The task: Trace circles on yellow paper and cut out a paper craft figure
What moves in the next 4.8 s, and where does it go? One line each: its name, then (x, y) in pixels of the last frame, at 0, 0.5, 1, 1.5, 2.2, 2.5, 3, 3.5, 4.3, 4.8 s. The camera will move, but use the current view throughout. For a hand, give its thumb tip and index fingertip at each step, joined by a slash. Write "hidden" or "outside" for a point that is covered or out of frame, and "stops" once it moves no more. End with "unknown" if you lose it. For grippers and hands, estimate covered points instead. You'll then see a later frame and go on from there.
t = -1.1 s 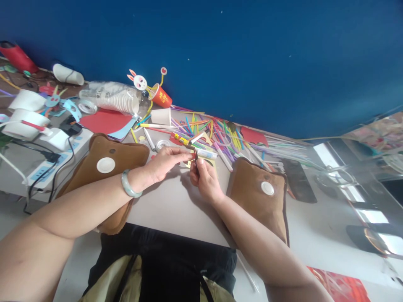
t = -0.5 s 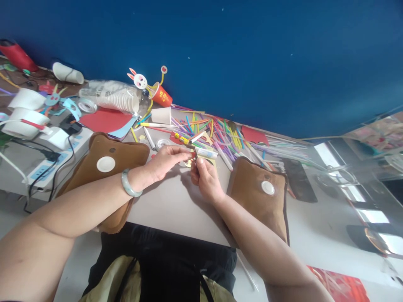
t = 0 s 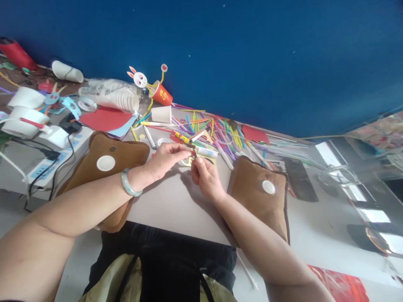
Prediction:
small black thread snips: (195, 155) (193, 154) (193, 155) (194, 154) (194, 156) (193, 156) (193, 156) (194, 154) (208, 155) (199, 155)
right hand: (198, 155)/(195, 171) (196, 155)/(195, 172) (195, 155)/(196, 173) (198, 153)/(196, 171) (197, 155)/(194, 171) (196, 156)/(194, 173) (196, 156)/(194, 172) (199, 154)/(195, 170) (196, 156)/(199, 161) (202, 154)/(191, 165)

